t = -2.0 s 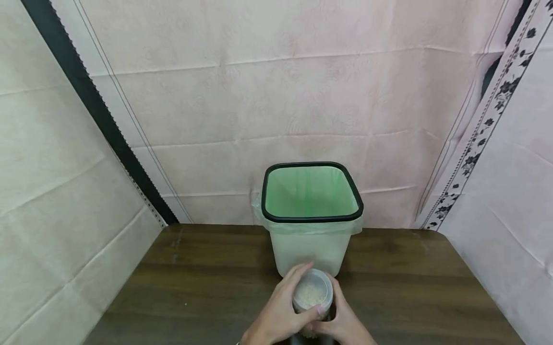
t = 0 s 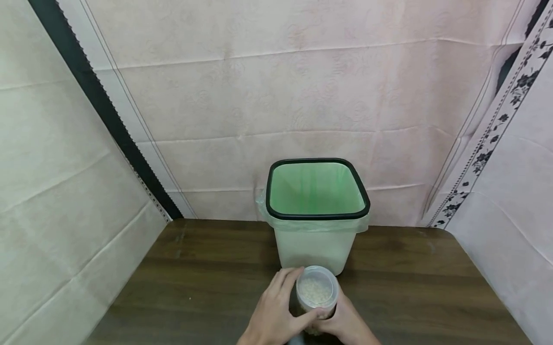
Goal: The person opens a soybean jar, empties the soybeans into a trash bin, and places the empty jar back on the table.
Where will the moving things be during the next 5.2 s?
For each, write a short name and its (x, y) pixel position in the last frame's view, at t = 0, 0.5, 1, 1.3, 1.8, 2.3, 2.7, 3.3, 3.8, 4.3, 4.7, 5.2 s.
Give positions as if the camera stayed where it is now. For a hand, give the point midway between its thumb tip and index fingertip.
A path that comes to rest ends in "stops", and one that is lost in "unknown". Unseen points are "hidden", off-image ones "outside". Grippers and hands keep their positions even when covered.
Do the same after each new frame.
clear plastic soybean jar: (315, 306) (316, 306) (316, 307) (316, 306) (318, 306) (317, 306) (318, 305) (318, 307) (320, 302) (326, 301) (330, 300) (332, 300)
round clear plastic lid: (316, 287) (317, 289) (316, 288) (316, 287) (318, 288) (317, 287) (318, 289) (319, 287) (295, 268) (275, 282) (284, 302) (286, 307)
left hand: (313, 288) (327, 280) (313, 289) (309, 288) (330, 286) (313, 283) (328, 287) (330, 286) (305, 267) (281, 277) (289, 300) (292, 307)
right hand: (311, 295) (310, 295) (309, 295) (308, 298) (310, 297) (310, 297) (313, 296) (311, 293) (311, 293) (318, 293) (323, 292) (325, 292)

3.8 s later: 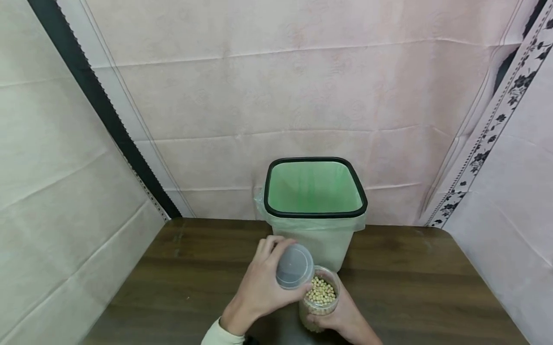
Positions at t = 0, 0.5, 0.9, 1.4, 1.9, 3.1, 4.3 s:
clear plastic soybean jar: (319, 301) (324, 300) (329, 299) (331, 298) (331, 299) (331, 299) (385, 267)
round clear plastic lid: (294, 266) (274, 280) (282, 300) (284, 306) stops
left hand: (304, 265) (280, 275) (288, 298) (291, 306) (275, 253) (264, 185) (267, 188)
right hand: (310, 292) (317, 292) (322, 291) (324, 291) (324, 292) (324, 292) (377, 252)

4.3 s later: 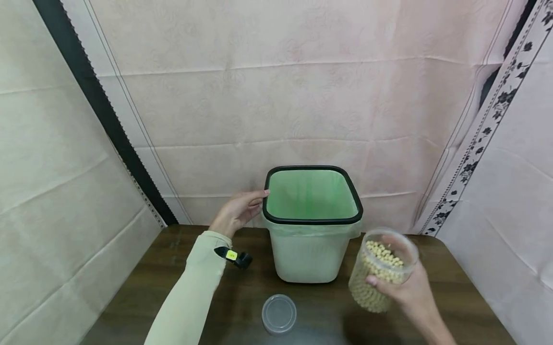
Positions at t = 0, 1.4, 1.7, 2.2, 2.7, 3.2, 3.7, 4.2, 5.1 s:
clear plastic soybean jar: (381, 271) (374, 181) (376, 181) (373, 180) (373, 179) (377, 178) stops
right hand: (373, 256) (354, 178) (356, 178) (353, 179) (354, 181) (355, 179) stops

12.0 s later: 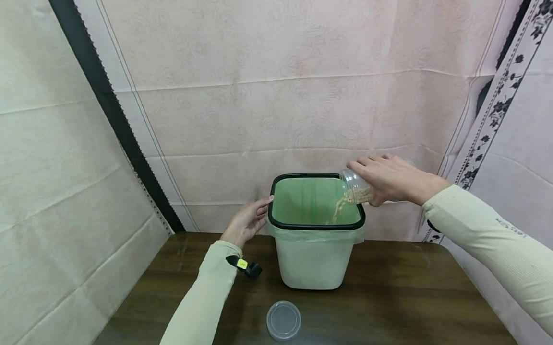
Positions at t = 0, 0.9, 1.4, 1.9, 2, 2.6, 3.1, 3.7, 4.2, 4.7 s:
clear plastic soybean jar: (377, 178) (376, 178) (376, 178) (376, 177) (375, 177) (375, 175) (374, 174) (358, 174) (369, 178) hidden
right hand: (357, 185) (358, 184) (358, 185) (356, 186) (356, 186) (355, 187) (355, 186) (343, 174) (349, 185) unknown

